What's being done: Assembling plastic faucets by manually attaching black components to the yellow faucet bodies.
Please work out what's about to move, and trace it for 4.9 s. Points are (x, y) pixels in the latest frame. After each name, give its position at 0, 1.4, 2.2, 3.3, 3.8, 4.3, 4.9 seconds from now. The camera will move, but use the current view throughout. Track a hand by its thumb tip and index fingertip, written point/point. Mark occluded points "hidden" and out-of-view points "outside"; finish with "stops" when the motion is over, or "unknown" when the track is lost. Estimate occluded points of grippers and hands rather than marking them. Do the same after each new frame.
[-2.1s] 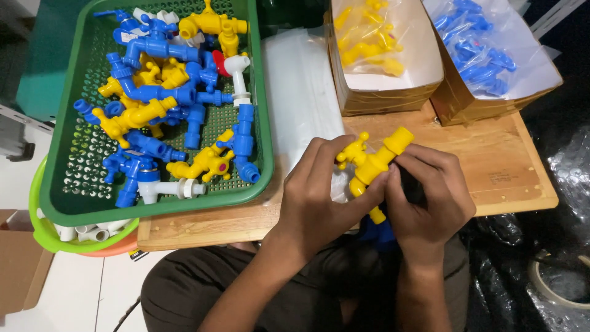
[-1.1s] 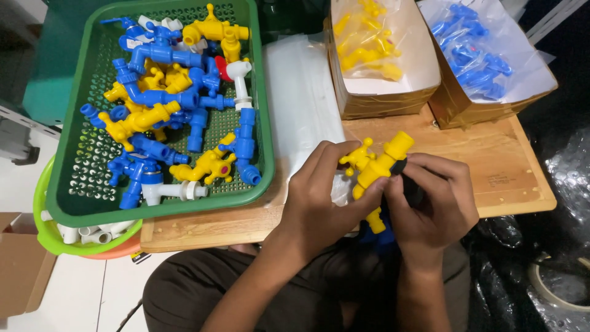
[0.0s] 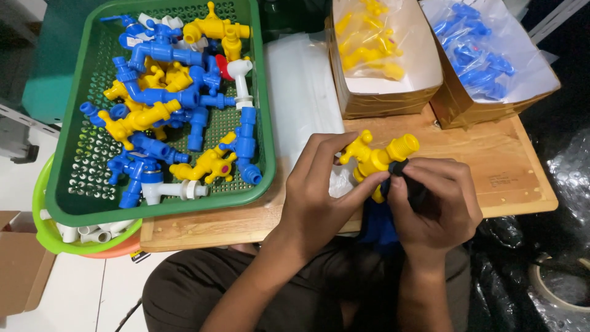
yellow plastic faucet: (374, 161) (402, 187) (383, 165) (380, 168) (373, 162) (383, 168) (376, 167)
blue and black cloth: (389, 205) (395, 221) (389, 214) (381, 214) (384, 208) stops
left hand: (384, 173)/(356, 138) (401, 203)/(397, 156) (385, 178)/(365, 138) (378, 180)/(386, 159) (369, 177)/(374, 148) (377, 181)/(393, 163) (378, 183)/(375, 145)
right hand: (397, 172)/(411, 170) (431, 181)/(413, 175) (402, 174)/(420, 165) (396, 173)/(396, 165) (400, 161)/(403, 164) (411, 160)/(411, 158) (407, 161)/(414, 166)

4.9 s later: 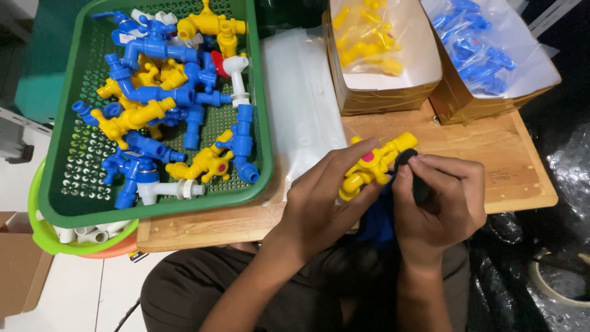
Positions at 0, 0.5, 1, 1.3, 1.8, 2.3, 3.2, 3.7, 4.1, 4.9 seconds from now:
yellow plastic faucet: (375, 164) (370, 162) (385, 169) (377, 163) (381, 166) (386, 168) (377, 168) (383, 167) (381, 172) (388, 184)
left hand: (377, 181)/(374, 143) (380, 180)/(359, 136) (374, 183)/(388, 163) (383, 186)/(363, 146) (371, 177)/(380, 155) (375, 183)/(386, 161) (388, 190)/(380, 136) (388, 184)/(378, 136) (392, 194)/(384, 141) (386, 188)/(398, 152)
right hand: (406, 158)/(413, 164) (405, 161)/(413, 166) (411, 166)/(418, 163) (411, 166)/(423, 168) (408, 165)/(419, 162) (408, 166)/(419, 160) (408, 171)/(425, 172) (415, 170)/(428, 168) (418, 175)/(430, 175) (415, 188)/(440, 184)

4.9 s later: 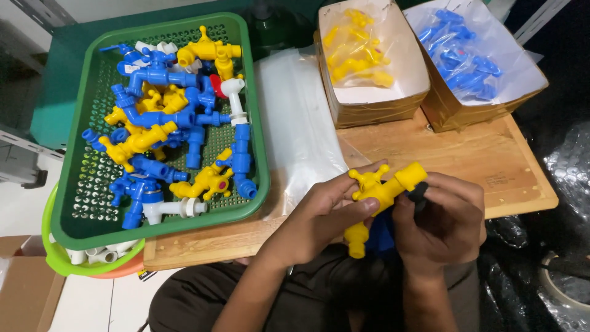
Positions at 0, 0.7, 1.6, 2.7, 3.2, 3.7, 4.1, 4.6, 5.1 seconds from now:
yellow plastic faucet: (378, 195) (378, 177) (376, 193) (372, 202) (370, 196) (370, 192) (373, 204) (361, 185) (371, 179)
left hand: (374, 199)/(387, 163) (381, 192)/(365, 149) (374, 205)/(385, 173) (367, 203)/(392, 184) (362, 206)/(384, 173) (371, 203)/(367, 165) (364, 213)/(391, 180) (364, 197)/(354, 154) (372, 185)/(361, 159)
right hand: (404, 198)/(429, 193) (403, 177)/(415, 182) (396, 192)/(414, 187) (395, 195)/(414, 193) (393, 192)/(408, 187) (392, 193)/(408, 190) (384, 194)/(405, 183) (411, 180)/(421, 176) (408, 172)/(410, 173)

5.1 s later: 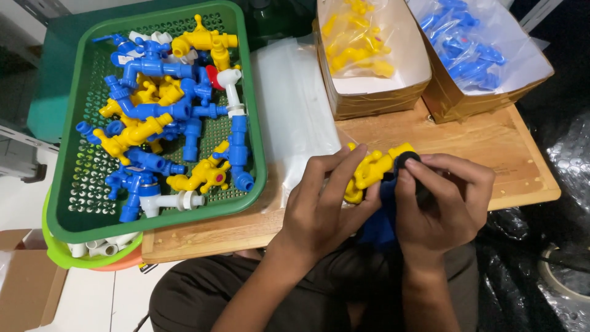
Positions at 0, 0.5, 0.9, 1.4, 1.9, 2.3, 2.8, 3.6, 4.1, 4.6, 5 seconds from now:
yellow plastic faucet: (371, 170) (363, 162) (369, 172) (359, 168) (362, 169) (368, 171) (357, 166) (367, 169) (371, 167) (373, 167) (380, 172)
left hand: (372, 176)/(361, 150) (362, 173)/(356, 141) (371, 179)/(387, 163) (359, 174)/(350, 137) (364, 176)/(365, 142) (372, 178)/(390, 164) (358, 172)/(349, 133) (374, 182)/(366, 144) (373, 179)/(362, 144) (379, 182)/(365, 139) (383, 188)/(373, 145)
right hand: (409, 163)/(411, 163) (405, 158)/(410, 161) (412, 154)/(409, 151) (404, 156)/(408, 158) (407, 158)/(410, 155) (406, 149)/(400, 146) (405, 151)/(406, 147) (415, 151)/(419, 150) (421, 157)/(424, 153) (417, 160)/(422, 156) (436, 158)/(440, 158)

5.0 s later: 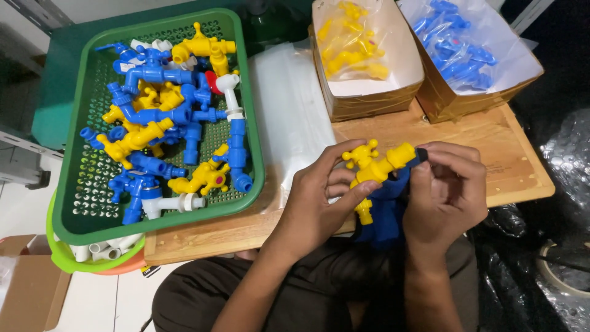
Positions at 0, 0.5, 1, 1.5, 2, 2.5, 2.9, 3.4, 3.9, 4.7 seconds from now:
yellow plastic faucet: (373, 171) (374, 170) (374, 184) (338, 195) (329, 188) (323, 173) (332, 173) (331, 180) (322, 173) (328, 182)
blue and black cloth: (388, 205) (389, 209) (385, 222) (381, 230) (375, 229) (376, 226) (373, 228) (377, 221) (373, 226) (373, 223)
left hand: (376, 187)/(366, 145) (374, 187)/(364, 142) (373, 197)/(377, 156) (340, 208)/(333, 171) (324, 202)/(318, 169) (317, 186)/(326, 156) (319, 187)/(332, 161) (311, 186)/(327, 163) (319, 185)/(311, 142) (315, 188)/(331, 177)
right hand: (427, 156)/(431, 156) (413, 164)/(406, 152) (413, 176)/(393, 174) (385, 193)/(379, 182) (374, 188)/(374, 183) (374, 181)/(370, 179) (375, 182)/(376, 180) (373, 182)/(380, 171) (367, 182)/(372, 183) (362, 181)/(366, 171)

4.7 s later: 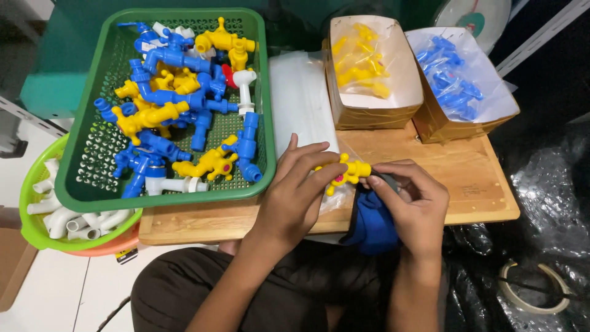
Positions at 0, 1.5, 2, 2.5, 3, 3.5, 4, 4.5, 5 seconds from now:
yellow plastic faucet: (345, 172) (343, 171) (325, 156) (325, 155) (326, 157) (325, 158) stops
left hand: (332, 176)/(348, 167) (329, 183)/(339, 146) (323, 167)/(314, 124) (324, 164)/(315, 127) (331, 168)/(316, 135) (338, 173)/(318, 133) (337, 173)/(314, 138) (335, 170)/(314, 131) (336, 171)/(317, 142)
right hand: (367, 178)/(372, 170) (388, 176)/(396, 172) (370, 187)/(386, 185) (361, 188)/(368, 188) (361, 181)/(371, 186) (359, 194)/(364, 197) (357, 184)/(364, 188) (358, 189)/(358, 192) (357, 183)/(361, 186)

